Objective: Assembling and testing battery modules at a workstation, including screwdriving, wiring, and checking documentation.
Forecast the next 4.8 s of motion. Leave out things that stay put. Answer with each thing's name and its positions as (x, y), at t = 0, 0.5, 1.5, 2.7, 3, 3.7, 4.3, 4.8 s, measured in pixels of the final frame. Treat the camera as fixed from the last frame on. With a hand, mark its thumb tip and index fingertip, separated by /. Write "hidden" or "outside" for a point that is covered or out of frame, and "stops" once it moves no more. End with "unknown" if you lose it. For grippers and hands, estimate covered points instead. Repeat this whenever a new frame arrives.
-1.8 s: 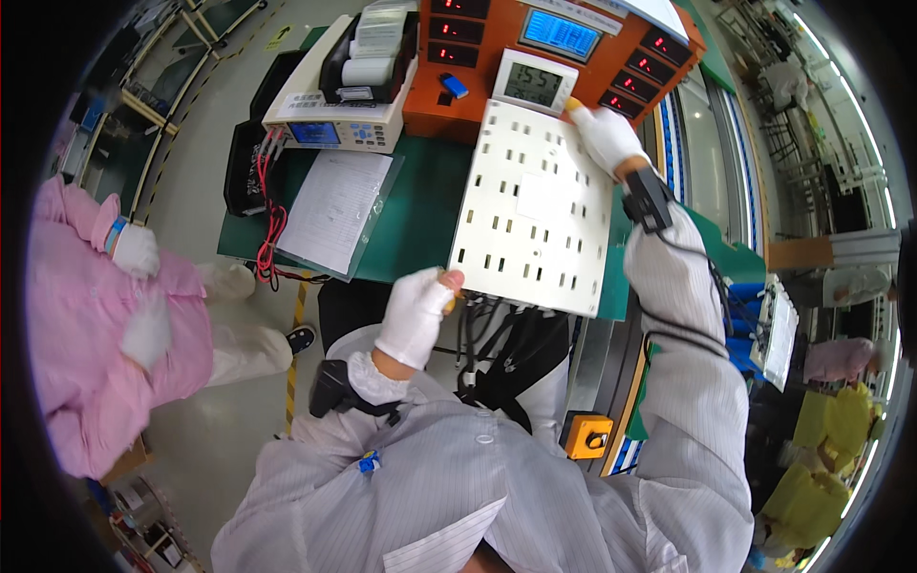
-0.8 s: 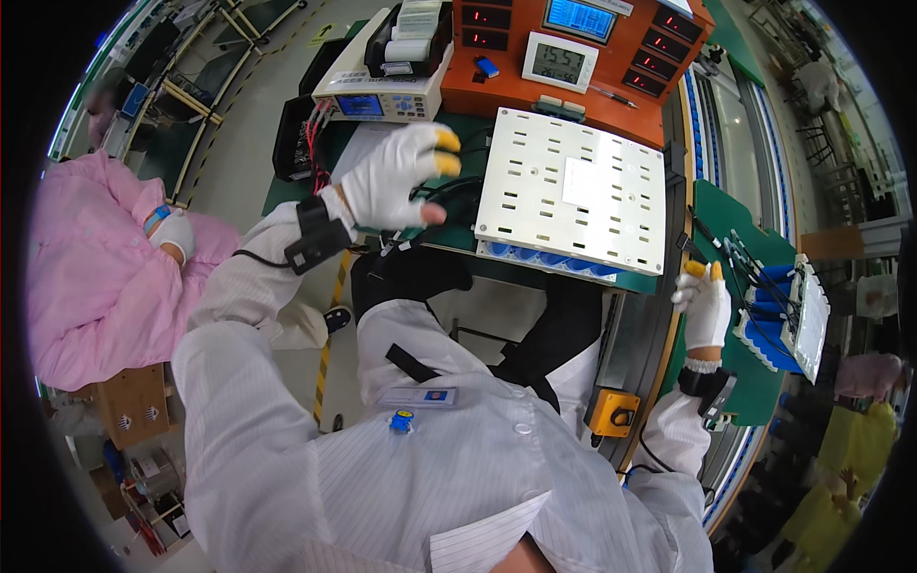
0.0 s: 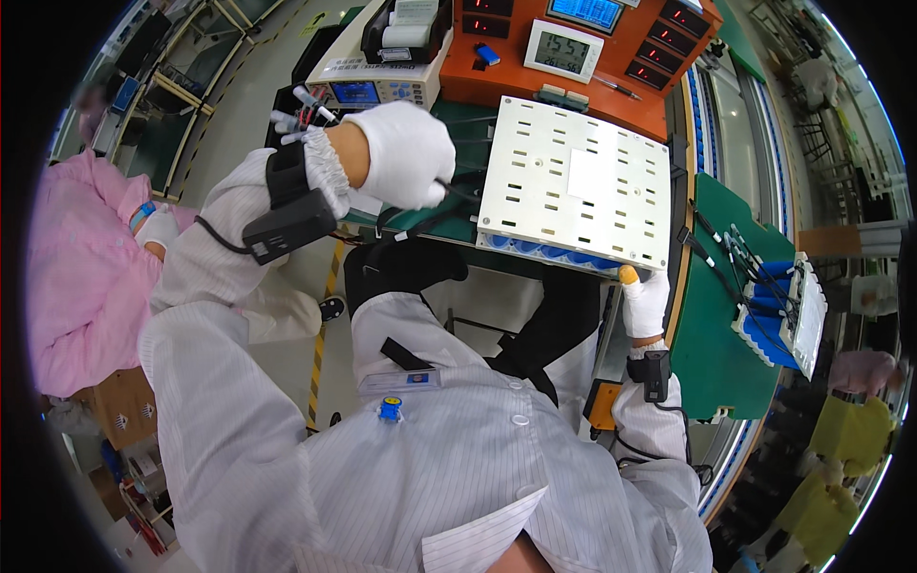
red test lead with clip: (313, 141) (313, 141) (313, 141) (313, 141) (313, 141) (313, 141) (374, 321) (489, 318)
black test lead with clip: hidden hidden hidden hidden hidden (342, 236) (441, 301) (403, 338)
left hand: (427, 191)/(415, 182) (500, 251)/(488, 224) (473, 168)/(470, 183) (503, 117)/(496, 131) (384, 102)/(420, 124) (323, 246)/(325, 249) (359, 265)/(377, 262) (394, 314)/(424, 306)
right hand: (616, 265)/(636, 242) (622, 262)/(629, 239) (668, 211)/(650, 211) (679, 174)/(657, 181) (709, 211)/(687, 219) (654, 314)/(639, 316) (478, 325)/(486, 288) (496, 315)/(505, 308)

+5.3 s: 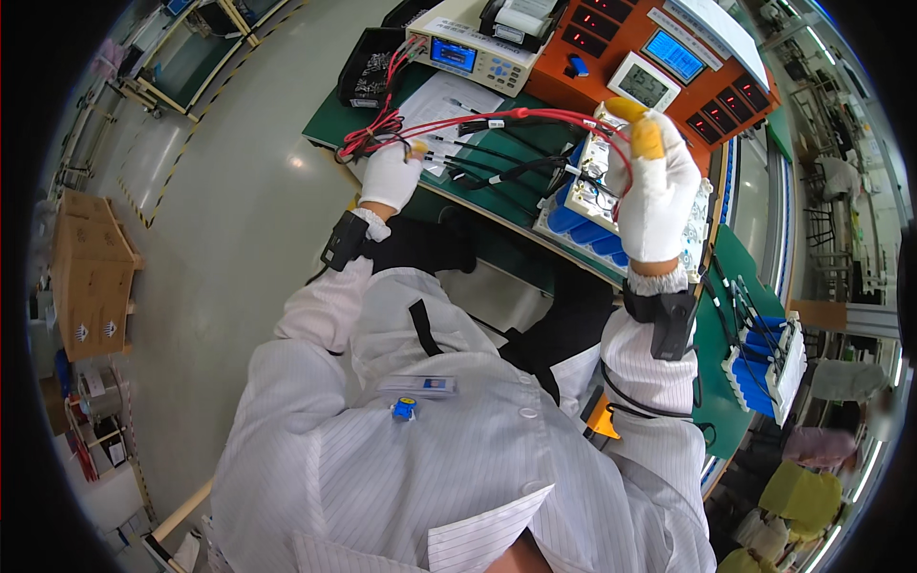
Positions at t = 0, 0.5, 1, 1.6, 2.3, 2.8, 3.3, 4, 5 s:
red test lead with clip: (625, 179) (620, 164) (599, 171) stops
black test lead with clip: (405, 149) (428, 154) (418, 155) (401, 160) (428, 207) (440, 211) (445, 213) (448, 224) (432, 223)
black module wire with white-sleeved terminal: hidden hidden hidden (453, 173) (486, 232) (484, 222) (471, 236) (470, 246) hidden
left hand: (417, 155)/(414, 146) (445, 168)/(440, 153) (431, 163)/(422, 153) (407, 170)/(404, 162) (464, 216)/(462, 215) (445, 158)/(450, 166) (444, 135)/(443, 147) (435, 153)/(448, 168) (410, 153)/(419, 163)
right hand: (633, 126)/(621, 107) (694, 114)/(647, 95) (636, 119)/(600, 106) (498, 264)/(514, 239) (472, 239)/(476, 226) (483, 236)/(487, 221) (479, 254)/(478, 241) (479, 259)/(478, 250) unknown

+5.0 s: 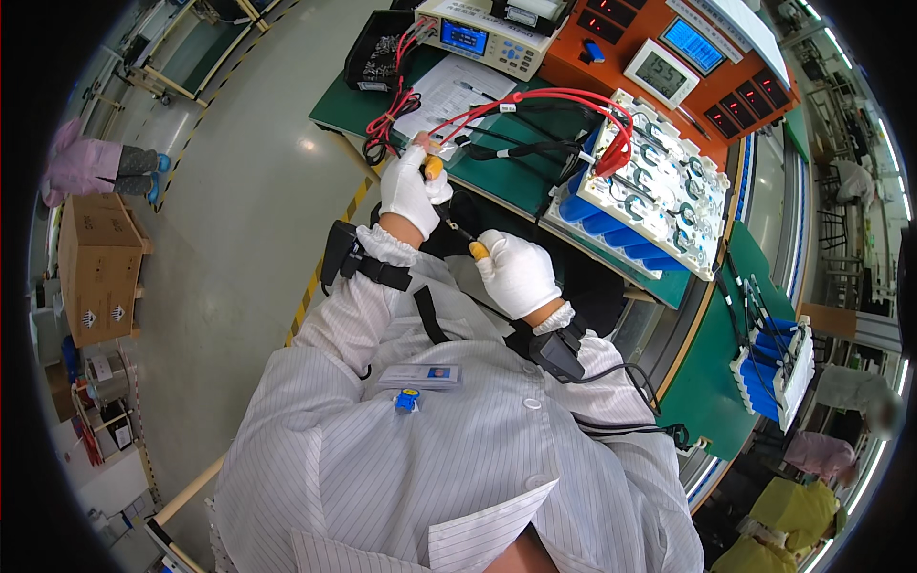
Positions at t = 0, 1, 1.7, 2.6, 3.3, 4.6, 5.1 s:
red test lead with clip: (613, 155) (613, 155) (613, 155) (613, 155) (613, 155) (649, 121) (627, 124)
black test lead with clip: (440, 209) (421, 188) (439, 202) (447, 206) (414, 127) (403, 178) (408, 183)
black module wire with white-sleeved terminal: hidden hidden hidden hidden (442, 137) (444, 183) (462, 196)
left hand: (419, 137)/(428, 148) (440, 171)/(445, 175) (469, 201)/(468, 204) (475, 223)/(482, 194) (423, 139)/(416, 123) (422, 189)/(418, 180) (439, 192)/(437, 186)

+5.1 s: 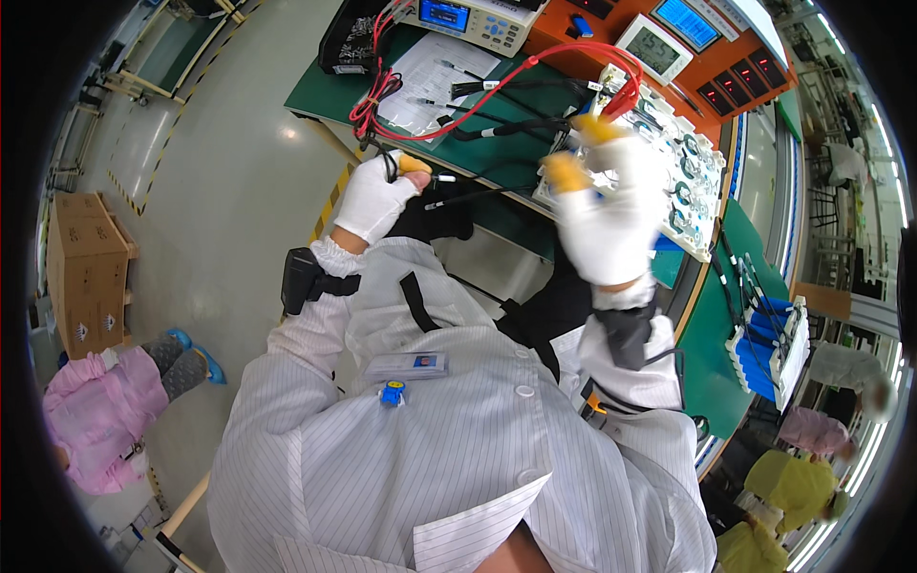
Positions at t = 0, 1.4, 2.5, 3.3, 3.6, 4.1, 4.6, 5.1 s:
black test lead with clip: (390, 168) (437, 187) (434, 192) (433, 191) (436, 194) (442, 143) (451, 139) (441, 187)
black module wire with white-sleeved terminal: (447, 179) (457, 207) (460, 213) (459, 212) (460, 214) (481, 202) (503, 189) (478, 198)
left hand: (422, 175)/(420, 170) (428, 104)/(436, 113) (407, 109)/(420, 134) (406, 110)/(423, 124) (406, 108)/(425, 128) (445, 133)/(462, 138) (473, 125)/(480, 146) (434, 114)/(450, 132)
right hand: (544, 163)/(583, 136) (472, 221)/(471, 206) (474, 231)/(483, 225) (474, 230)/(480, 225) (475, 231)/(481, 223) (384, 269)/(372, 216) (401, 281)/(383, 245) (458, 234)/(476, 205)

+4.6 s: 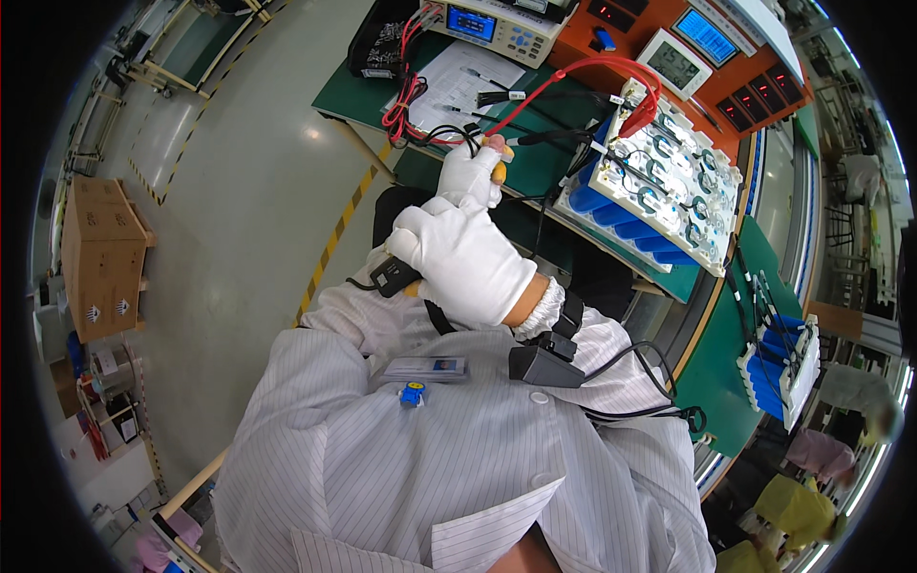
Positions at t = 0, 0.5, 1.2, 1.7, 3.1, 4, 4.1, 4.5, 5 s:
red test lead with clip: (639, 115) (639, 115) (639, 115) (639, 115) (639, 115) (675, 80) (659, 77) (631, 74) (644, 91)
black test lead with clip: (474, 146) (464, 193) (433, 181) (449, 169) (433, 126) (442, 134) (442, 131) (436, 144) (425, 166)
black module wire with white-sleeved terminal: (524, 198) (499, 205) (468, 213) (500, 192) (464, 229) (464, 229) (464, 229) hidden hidden
left hand: (497, 133)/(503, 154) (459, 121)/(474, 140) (398, 105)/(416, 117) (481, 177)/(482, 179) (455, 132)/(441, 97) (474, 158)/(448, 149) (476, 152)/(446, 148) (444, 164)/(434, 153) (454, 183)/(453, 180)
right hand: (421, 282)/(406, 246) (479, 239)/(497, 212) (493, 231)/(495, 223) (511, 209)/(520, 205) (495, 224)/(503, 198) (658, 79)/(668, 66) (642, 78)/(657, 65) (626, 95)/(638, 69) (481, 211)/(490, 200)

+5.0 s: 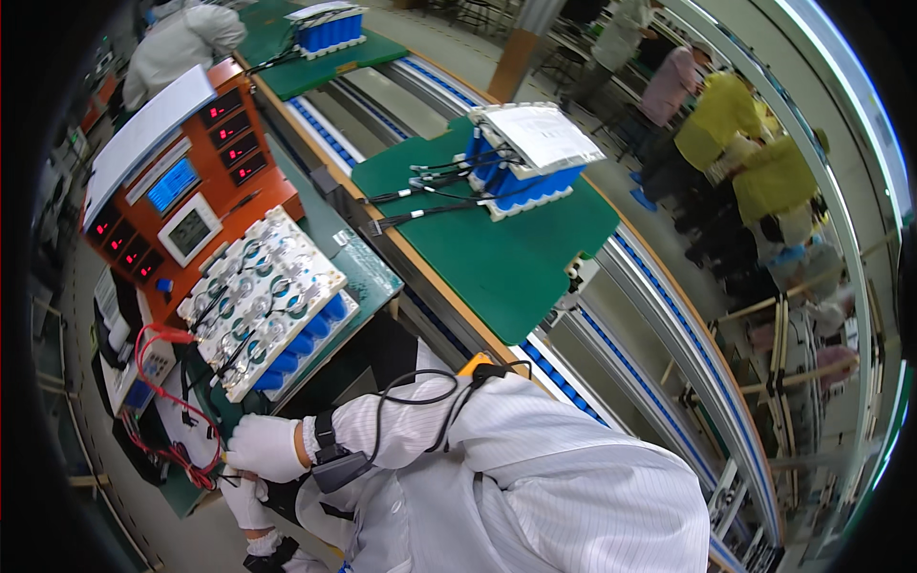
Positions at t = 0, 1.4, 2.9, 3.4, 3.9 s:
black test lead with clip: (229, 480) (229, 463) (229, 457) (218, 486) (215, 464)
left hand: (245, 465)/(246, 462) (181, 449)/(179, 441) (171, 456)/(193, 449) (175, 464)/(183, 453) (226, 446)/(225, 441)
right hand: (255, 473)/(249, 463) (254, 442)/(246, 439) (258, 445)/(254, 434) (264, 430)/(255, 426) (256, 428)/(245, 425)

